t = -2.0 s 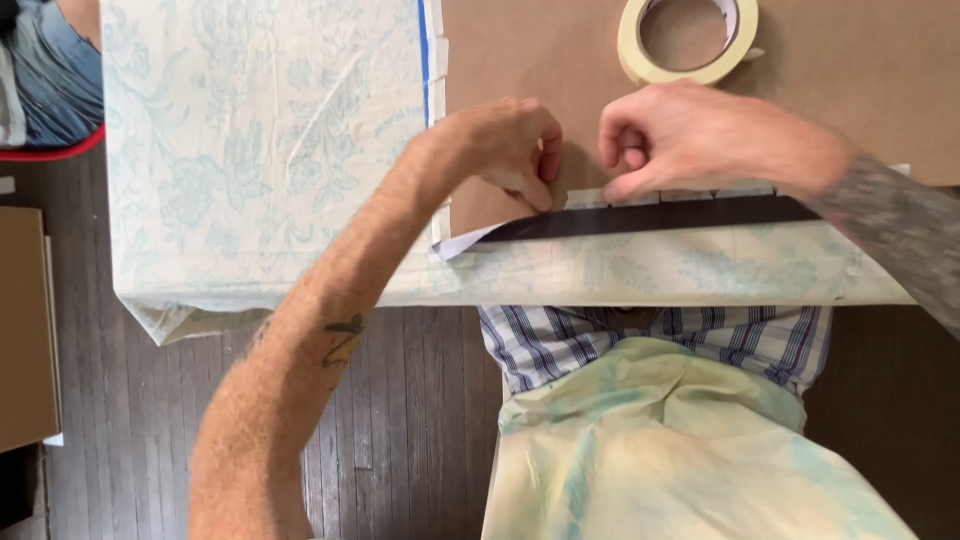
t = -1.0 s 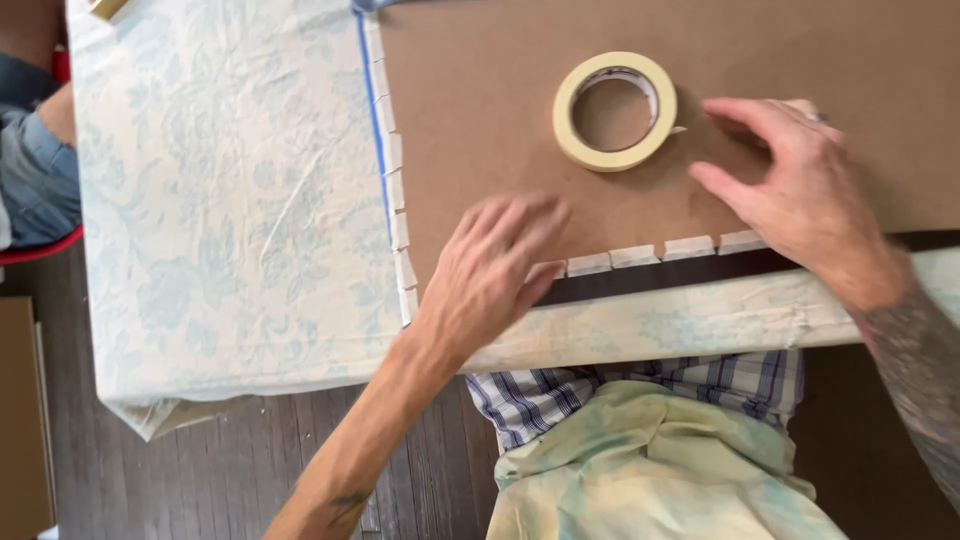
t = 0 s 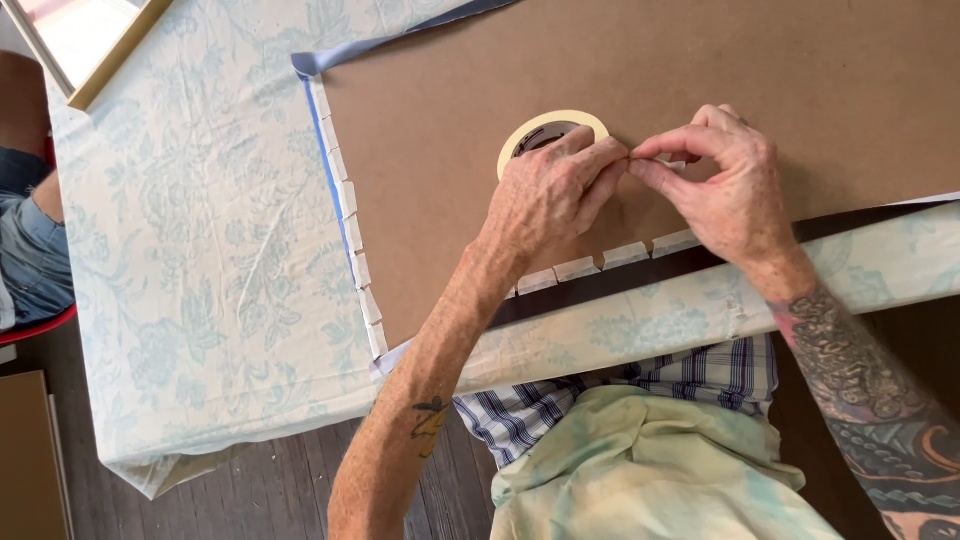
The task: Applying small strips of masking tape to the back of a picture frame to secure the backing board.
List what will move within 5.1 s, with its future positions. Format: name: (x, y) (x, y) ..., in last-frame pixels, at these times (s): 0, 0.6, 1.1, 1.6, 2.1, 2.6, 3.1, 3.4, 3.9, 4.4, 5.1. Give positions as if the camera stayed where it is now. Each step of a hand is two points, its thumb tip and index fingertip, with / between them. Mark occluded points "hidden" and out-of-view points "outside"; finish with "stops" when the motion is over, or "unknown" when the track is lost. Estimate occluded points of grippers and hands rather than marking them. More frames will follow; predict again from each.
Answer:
roll of cream masking tape: (555, 153) (557, 116) (510, 224) stops
small strip of masking tape: (660, 162) (625, 206) (467, 324) (440, 326) (437, 332) (442, 327) (444, 326) (442, 324) (457, 322) (447, 324) (455, 325)
left hand: (621, 162)/(616, 164) (614, 124)/(640, 72) (439, 330)/(436, 295) (442, 320)/(433, 301) (442, 316)/(430, 306) (448, 315)/(438, 298) (453, 311)/(443, 297) (439, 316)/(443, 298) (447, 317)/(443, 320) (460, 319)/(442, 324) (455, 323)/(447, 328)
right hand: (634, 169)/(644, 151) (613, 213)/(624, 186) (485, 329)/(456, 260) (455, 317)/(456, 308) (454, 319)/(455, 290) (453, 323)/(454, 289) (453, 323)/(449, 294) (450, 322)/(459, 299) (469, 297)/(455, 295) (459, 321)/(476, 315) (468, 331)/(472, 314)

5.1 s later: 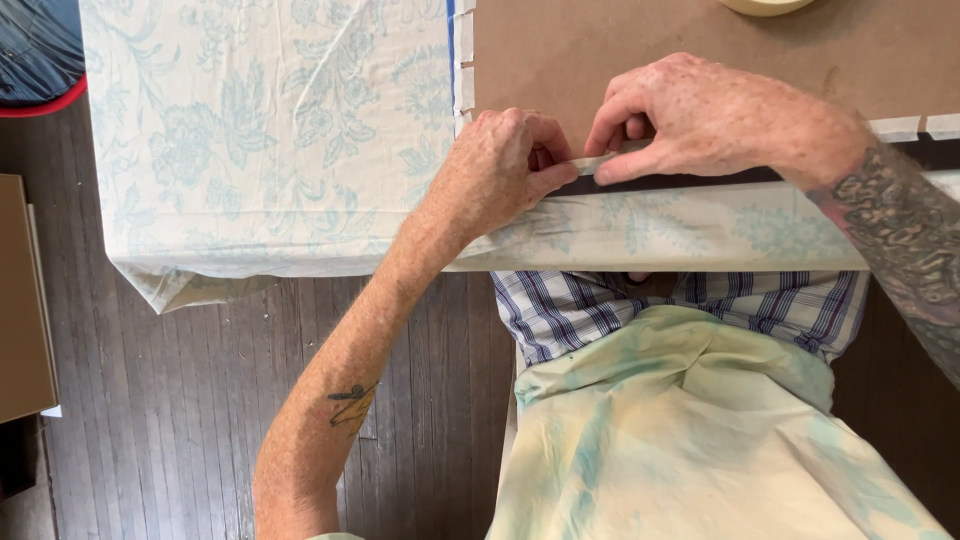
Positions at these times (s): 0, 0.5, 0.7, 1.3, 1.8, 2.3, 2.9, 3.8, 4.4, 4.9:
left hand: (577, 169)/(563, 174) (566, 166)/(556, 170) (564, 171)/(556, 167) (568, 170)/(555, 165) (562, 172)/(547, 161) (565, 176)/(546, 161) (529, 130)/(525, 114) (610, 218)/(584, 171) (616, 226)/(587, 168) (628, 237)/(594, 168)
right hand: (596, 179)/(597, 165) (582, 163)/(606, 159) (585, 168)/(606, 163) (589, 172)/(607, 162) (588, 165)/(610, 161) (589, 176)/(618, 145) (605, 135)/(607, 116) (592, 147)/(607, 156) (592, 148)/(609, 159) (594, 119)/(608, 130)

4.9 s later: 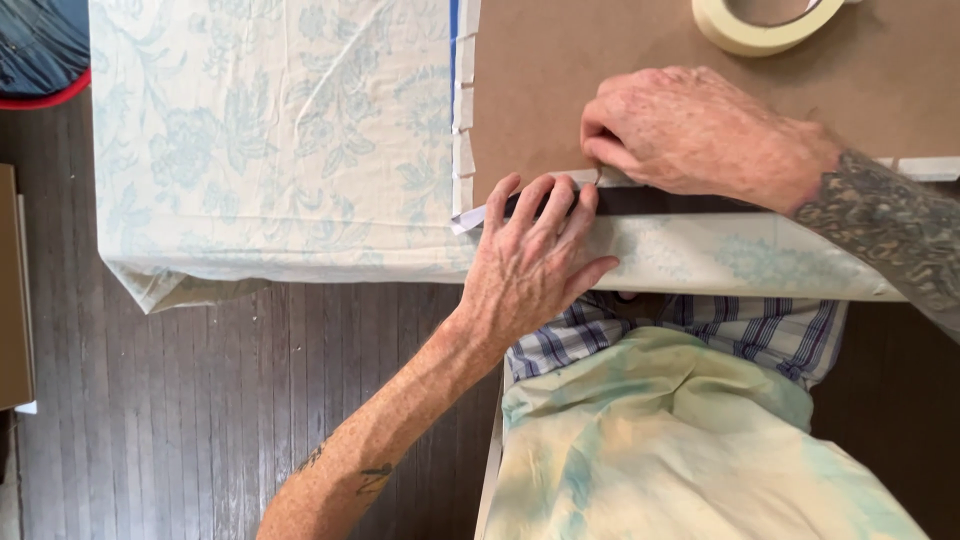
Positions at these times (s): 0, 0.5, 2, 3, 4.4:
left hand: (616, 258)/(585, 190) (603, 253)/(577, 196) (465, 227)/(453, 206) (462, 213)/(447, 191) (770, 92)/(813, 19)
right hand: (587, 144)/(600, 155) (605, 143)/(623, 147) (521, 222)/(497, 190) (480, 215)/(467, 188) (849, 32)/outside

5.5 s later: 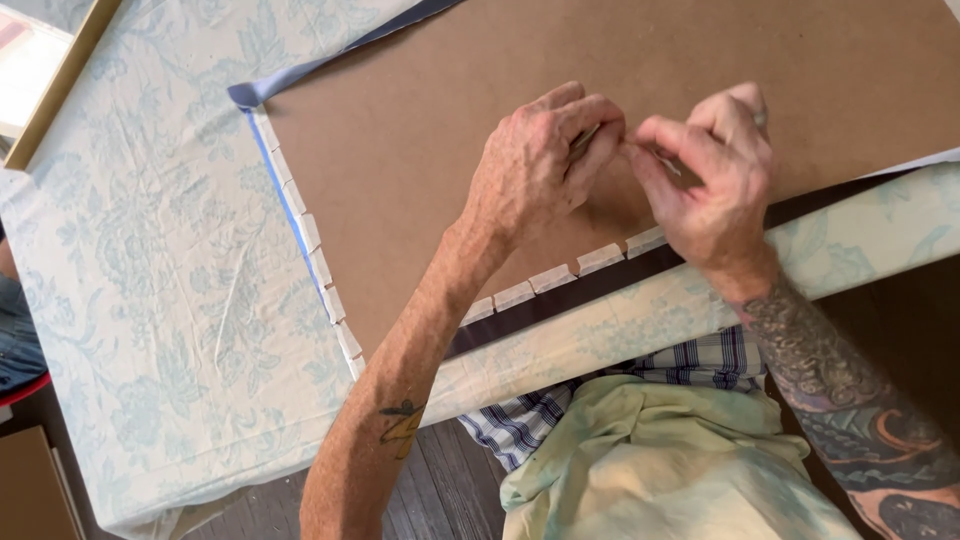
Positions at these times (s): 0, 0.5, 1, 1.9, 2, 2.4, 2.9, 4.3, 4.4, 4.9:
roll of cream masking tape: hidden (486, 119) (490, 189) hidden hidden hidden hidden hidden hidden hidden
small strip of masking tape: (642, 147) (604, 234) (475, 318) (385, 362) (381, 359) (379, 367) (383, 364) (397, 347) (397, 349) (395, 356)
left hand: (615, 122)/(614, 132) (586, 91)/(599, 76) unknown
right hand: (629, 145)/(650, 130) (576, 240)/(586, 218) (483, 332)/(469, 290) (383, 364)/(386, 343) (380, 361)/(386, 343) (380, 365)/(384, 352) (383, 363)/(384, 349) (384, 362)/(398, 337) (389, 362)/(397, 331) (407, 348)/(385, 321)

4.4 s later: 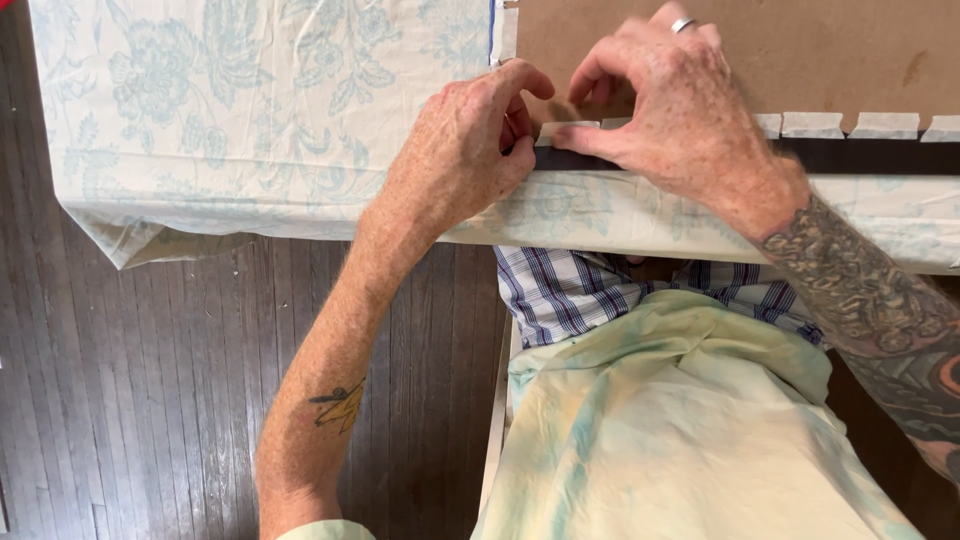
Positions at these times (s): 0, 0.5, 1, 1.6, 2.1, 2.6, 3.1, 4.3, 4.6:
left hand: (514, 140)/(547, 102) (513, 140)/(548, 103) (517, 144)/(545, 124) (555, 138)/(549, 142) (556, 132)/(541, 139) (544, 131)/(540, 138) (540, 127)/(534, 136) (550, 137)/(525, 95) (543, 137)/(516, 107)
right hand: (545, 143)/(579, 105) (588, 130)/(584, 78) (591, 138)/(582, 89) (615, 94)/(592, 90) (579, 138)/(591, 131) (582, 114)/(595, 125) (573, 134)/(605, 129) (573, 146)/(614, 132) (577, 143)/(601, 97)

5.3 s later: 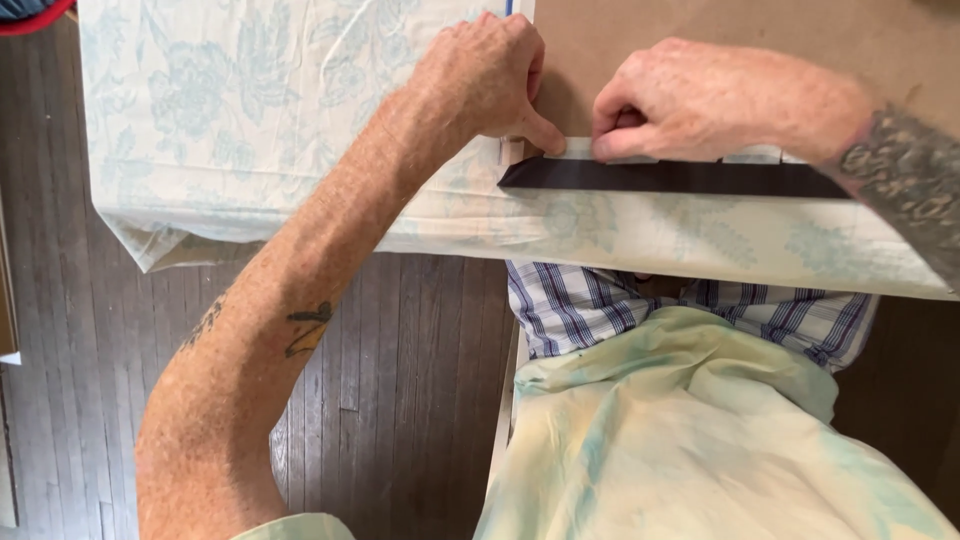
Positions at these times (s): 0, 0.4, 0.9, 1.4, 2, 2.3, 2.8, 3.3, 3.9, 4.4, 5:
left hand: (557, 159)/(522, 108) (542, 151)/(531, 113) (506, 89)/(511, 80) (597, 227)/(573, 158) (618, 222)/(587, 153) (630, 228)/(599, 164) (649, 227)/(620, 155) (878, 57)/outside outside outside outside
right hand: (593, 155)/(621, 162) (567, 149)/(591, 156) (546, 154)/(574, 168) (594, 139)/(618, 152) (606, 130)/(625, 146) (600, 149)/(619, 152) (656, 139)/(672, 148) outside outside outside outside

